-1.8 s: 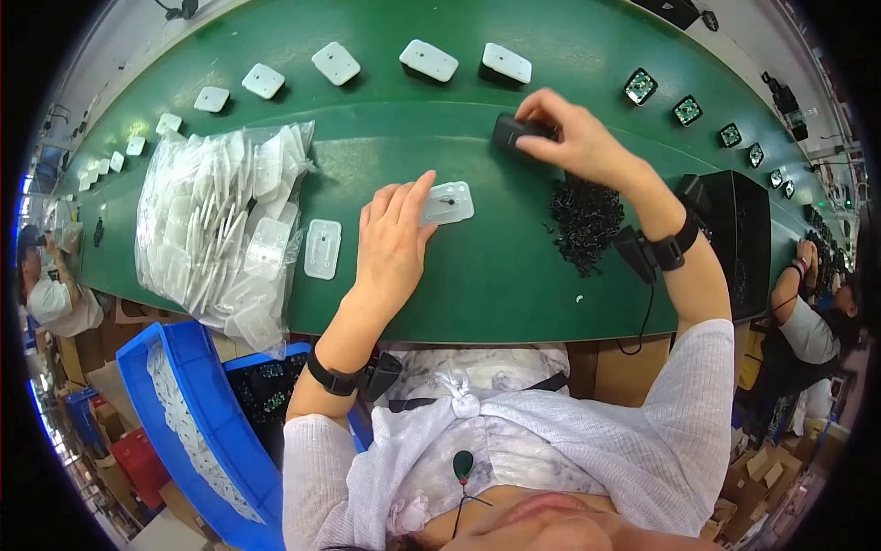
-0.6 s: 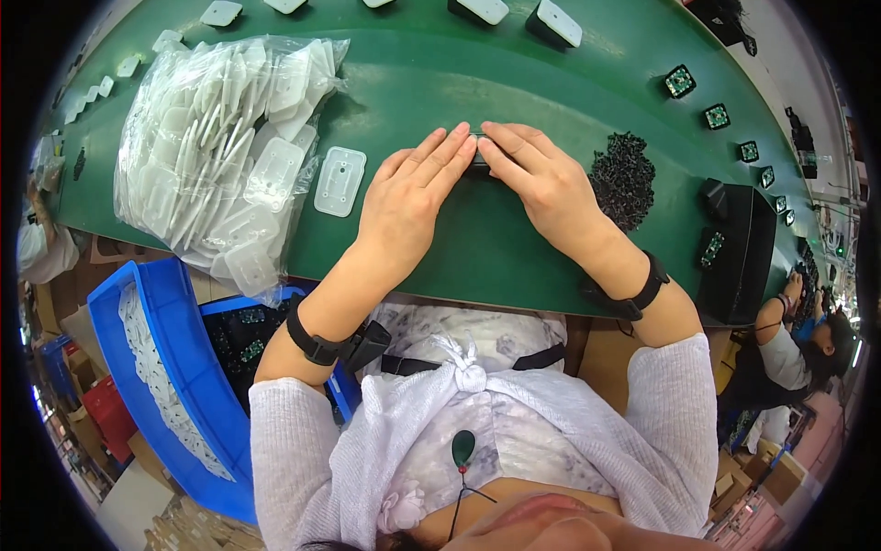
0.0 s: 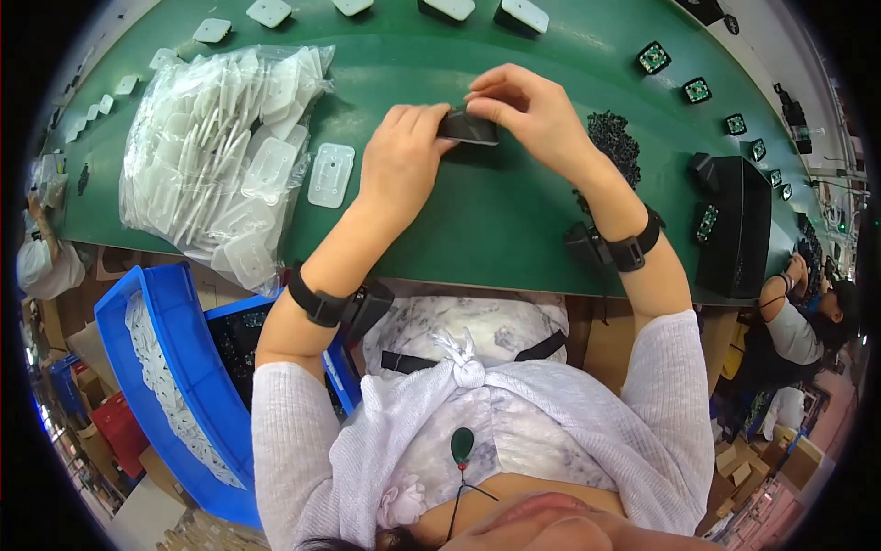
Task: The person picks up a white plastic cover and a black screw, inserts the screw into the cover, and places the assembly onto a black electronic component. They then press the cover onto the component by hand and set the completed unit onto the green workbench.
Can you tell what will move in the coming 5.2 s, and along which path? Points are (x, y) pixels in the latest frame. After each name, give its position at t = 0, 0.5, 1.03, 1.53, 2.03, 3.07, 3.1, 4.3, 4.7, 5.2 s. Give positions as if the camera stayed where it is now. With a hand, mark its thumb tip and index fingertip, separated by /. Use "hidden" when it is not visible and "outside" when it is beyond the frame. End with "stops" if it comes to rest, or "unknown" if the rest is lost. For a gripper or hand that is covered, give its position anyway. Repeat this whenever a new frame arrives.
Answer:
white plastic cover: (465, 141) (507, 101) (576, 37) (576, 23) stops
black electronic component: (468, 125) (504, 64) (557, 40) (563, 35) stops
white plastic cover: (330, 175) (330, 175) (330, 175) (332, 200) (337, 209) (512, 137) (512, 137) (521, 116) (533, 127) (439, 141)
small black screw: hidden hidden hidden hidden hidden (512, 131) (511, 130) hidden (503, 126) (428, 133)
left hand: (443, 143)/(443, 100) (464, 161)/(458, 139) (317, 191)/(336, 141) (321, 181)/(328, 152) (336, 195)/(323, 165) (502, 137)/(509, 128) (500, 137)/(507, 128) (498, 132)/(496, 130) (491, 127)/(501, 117) (419, 108)/(422, 108)
right hand: (479, 105)/(473, 90) (512, 105)/(514, 62) (568, 36)/(558, 24) (592, 87)/(601, 80) (592, 119)/(602, 117) (522, 132)/(527, 126) (523, 133)/(527, 126) (519, 127)/(546, 112) (515, 142)/(537, 141) (691, 181)/(689, 157)

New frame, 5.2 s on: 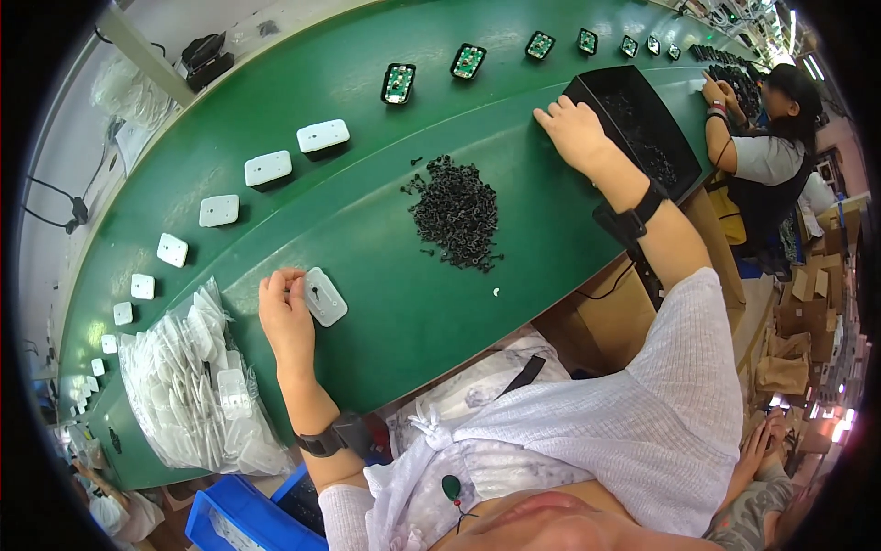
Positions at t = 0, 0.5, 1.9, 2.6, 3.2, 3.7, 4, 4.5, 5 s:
white plastic cover: (322, 296) (320, 290) (341, 304) (341, 304) (334, 304) (328, 304) (323, 304) (334, 185) (340, 149)
black electronic component: (552, 120) (547, 118) (300, 292) (312, 304) (317, 319) (322, 310) (298, 300) (314, 173) (330, 163)
left hand: (295, 278)/(298, 275) (338, 301)/(300, 275) (318, 280)/(307, 254) (303, 319)/(278, 295) (322, 341)/(321, 302) (342, 325)/(320, 294) (331, 308)/(332, 297) (336, 305)/(335, 284) (274, 345)/(258, 333)
right hand: (559, 134)/(542, 114) (551, 130)/(539, 109) (336, 253)/(320, 261) (356, 284)/(323, 261) (358, 293)/(322, 289) (347, 283)/(322, 270) (334, 285)/(313, 259) (358, 162)/(330, 134) (356, 128)/(337, 124)

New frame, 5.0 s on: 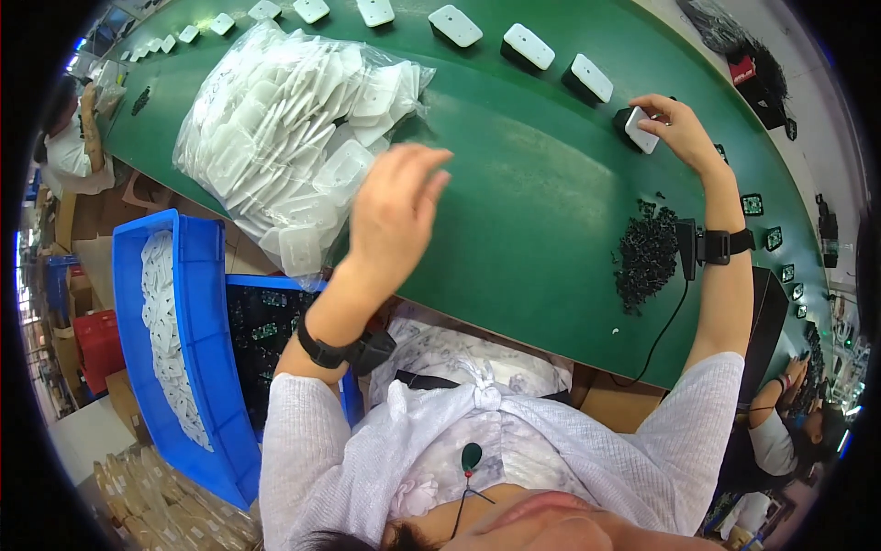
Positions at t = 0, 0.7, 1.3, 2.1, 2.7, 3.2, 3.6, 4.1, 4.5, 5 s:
white plastic cover: (643, 129) (649, 113) stops
white plastic cover: (343, 168) (397, 131) (476, 201) (590, 187) (592, 187) (595, 186) (593, 207) (550, 190) (527, 200) (533, 191)
black electronic component: (679, 122) (679, 122) (679, 122) (679, 122) (679, 122) (679, 122) (679, 122) (679, 122) (636, 94) (629, 162)
small black screw: hidden hidden hidden hidden (580, 195) (578, 196) (561, 188) (542, 179) (525, 191) hidden
left hand: (439, 178)/(441, 155) (393, 166)/(397, 144) (466, 214)/(473, 176) (580, 200)/(590, 190) (572, 200)/(583, 183) (578, 198)/(576, 198) (578, 210)/(577, 208) (527, 158)/(534, 158) (526, 167)/(529, 166) (531, 205)/(528, 152)
right hand: (643, 123)/(632, 103) (649, 193)/(658, 179) (655, 192)/(660, 189) (599, 198)/(609, 185) (591, 207)/(592, 202) (584, 204)/(593, 199) (590, 215)/(608, 207) (626, 145)/(636, 137) (627, 61)/(644, 88) (627, 166)/(635, 138)

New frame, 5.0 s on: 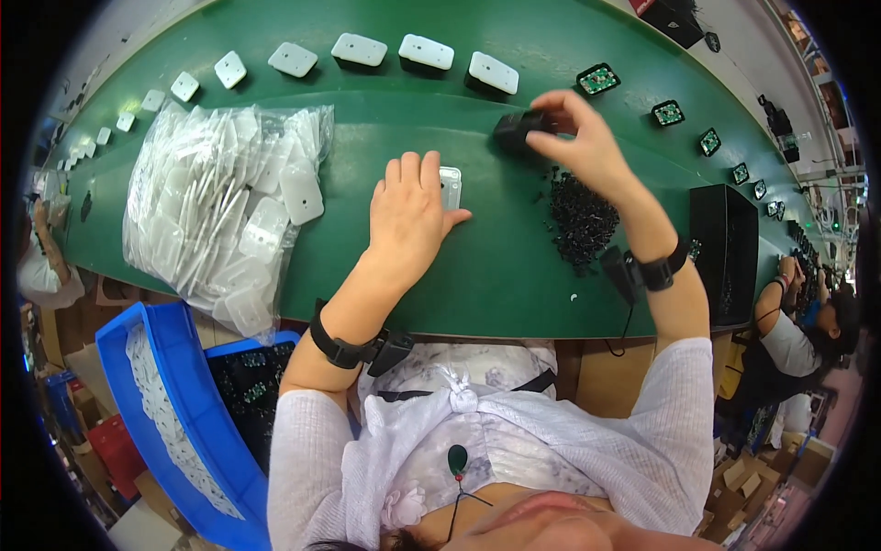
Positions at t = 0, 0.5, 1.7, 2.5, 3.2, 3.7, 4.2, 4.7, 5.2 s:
white plastic cover: (447, 189) (433, 214) hidden (479, 168) (528, 81) (511, 77) stops
black electronic component: (523, 131) (440, 208) (424, 209) (473, 143) (512, 91) (497, 90) stops
white plastic cover: (301, 193) (301, 193) (301, 193) (301, 193) (301, 193) (301, 193) (305, 188) (397, 207) (428, 198)
left hand: (452, 203)/(432, 153) (405, 218)/(416, 170) (409, 233)/(426, 189) (465, 176)/(470, 168) unknown
right hand: (537, 133)/(538, 103) (478, 208)/(458, 173) (474, 206)/(443, 182) (484, 165)/(486, 132) (534, 82)/(536, 69) (556, 165)/(571, 163) (547, 156)/(550, 157) (482, 210)/(469, 195) (473, 194)/(468, 173)

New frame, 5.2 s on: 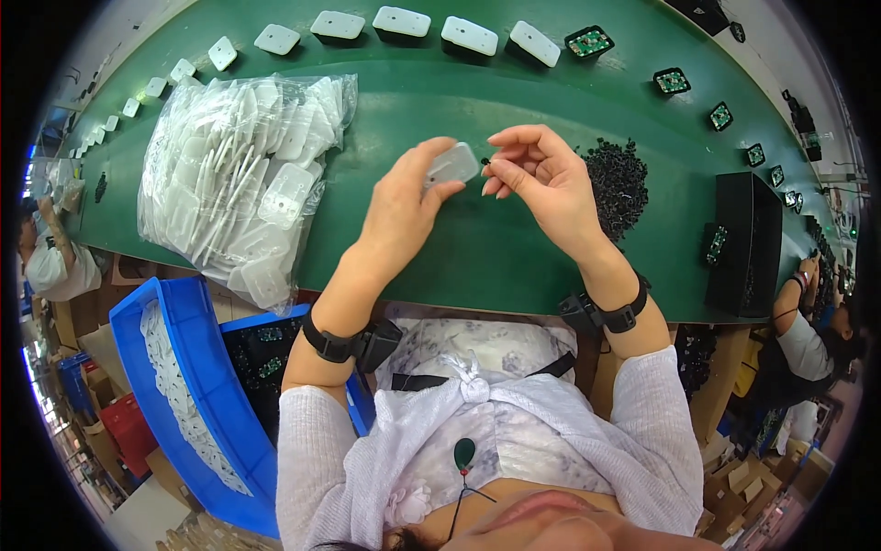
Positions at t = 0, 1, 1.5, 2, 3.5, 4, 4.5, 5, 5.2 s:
white plastic cover: (450, 167) (501, 145) (498, 143) (508, 162) (458, 169) (475, 162) stops
black electronic component: (589, 43) (589, 43) (589, 43) (589, 43) (570, 16) (527, 112) (456, 178) (466, 173) (462, 157)
small black screw: (486, 161) (495, 156) hidden hidden (451, 166) (474, 159) hidden hidden hidden
left hand: (452, 179)/(445, 152) (486, 167)/(488, 154) (486, 157)/(485, 156) (492, 169)/(493, 166) (438, 140)/(439, 138) (464, 195)/(461, 145) (434, 197)/(459, 160) (456, 212)/(469, 164) (461, 181)/(455, 146)
right hand: (498, 162)/(492, 141) (506, 157)/(514, 153) (508, 154)/(522, 144) (506, 171)/(522, 157) (573, 36)/(567, 8) (543, 125)/(539, 94) (500, 188)/(476, 157) (504, 181)/(481, 149) (496, 149)/(490, 122)

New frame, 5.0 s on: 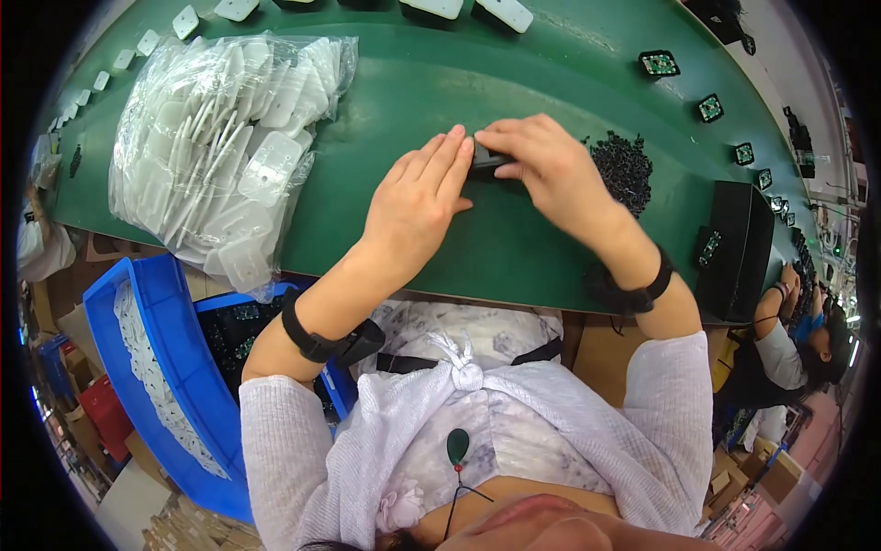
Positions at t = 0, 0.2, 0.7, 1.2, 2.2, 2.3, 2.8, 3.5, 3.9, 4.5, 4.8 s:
white plastic cover: (493, 148) (494, 149) (575, 65) (589, 38) (588, 27) stops
black electronic component: (486, 160) (482, 139) (579, 38) (568, 43) (573, 37) stops
white plastic cover: (271, 167) (271, 167) (271, 167) (343, 154) (520, 147) (529, 149) (535, 153) (542, 127) (538, 126) (496, 119) (465, 145)
small black screw: hidden hidden hidden hidden (574, 127) (566, 126) (540, 140) (532, 137) (536, 132) (480, 113) (462, 137)
left hand: (455, 193)/(474, 144) (463, 161)/(460, 123) (382, 126)/(374, 103) (269, 120)/(270, 93) (503, 120)/(512, 103) (520, 138)/(533, 119) (525, 141)/(542, 126) (529, 140)/(532, 133) (525, 134)/(532, 132) (468, 105)/(470, 90) (461, 108)/(465, 108)
right hand: (509, 165)/(489, 129) (506, 131)/(501, 101) (576, 57)/(585, 27) (566, 31)/(558, 11) (583, 136)/(587, 130) (573, 138)/(578, 127) (549, 145)/(555, 137) (543, 143)/(549, 144) (556, 132)/(578, 117) (601, 155)/(617, 135) (691, 229)/(711, 232)

